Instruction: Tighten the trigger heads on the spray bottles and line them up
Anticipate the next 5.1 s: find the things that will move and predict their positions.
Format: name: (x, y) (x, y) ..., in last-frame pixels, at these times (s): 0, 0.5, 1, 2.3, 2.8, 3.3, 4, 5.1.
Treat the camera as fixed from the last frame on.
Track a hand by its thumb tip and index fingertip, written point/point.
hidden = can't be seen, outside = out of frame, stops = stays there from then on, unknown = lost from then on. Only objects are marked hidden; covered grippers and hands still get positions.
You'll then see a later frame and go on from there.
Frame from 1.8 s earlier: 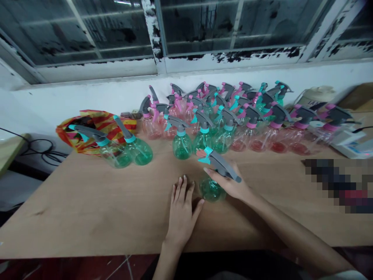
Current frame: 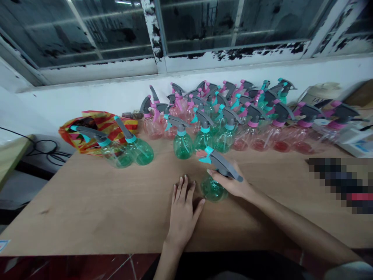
green spray bottle with grey and teal trigger head: (215, 180) (215, 180) (216, 181) (174, 180) (162, 161) (160, 149) (160, 146) (160, 146)
green spray bottle with grey and teal trigger head: (183, 141) (183, 141) (183, 141) (183, 141) (183, 141) (183, 141) (183, 141) (190, 172)
left hand: (201, 199)/(196, 183) (201, 199)/(195, 183) (200, 199)/(195, 183) (179, 194)/(168, 176) (160, 199)/(147, 183) (163, 201)/(151, 184) (161, 199)/(151, 182) (188, 200)/(175, 180)
right hand: (210, 171)/(199, 158) (208, 170)/(200, 164) (207, 170)/(201, 158) (174, 194)/(179, 170) (156, 164)/(168, 151) (157, 152)/(164, 139) (181, 149)/(185, 146) (181, 179)/(197, 162)

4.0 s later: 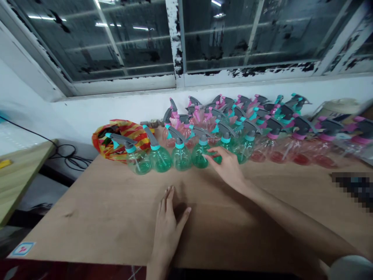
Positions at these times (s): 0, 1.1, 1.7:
green spray bottle with grey and teal trigger head: (202, 150) (214, 179) (267, 216)
left hand: (184, 206)/(174, 188) (213, 208)/(198, 187) (270, 241)/(247, 198)
right hand: (205, 156)/(208, 153) (207, 186)/(220, 169) (267, 218)/(260, 184)

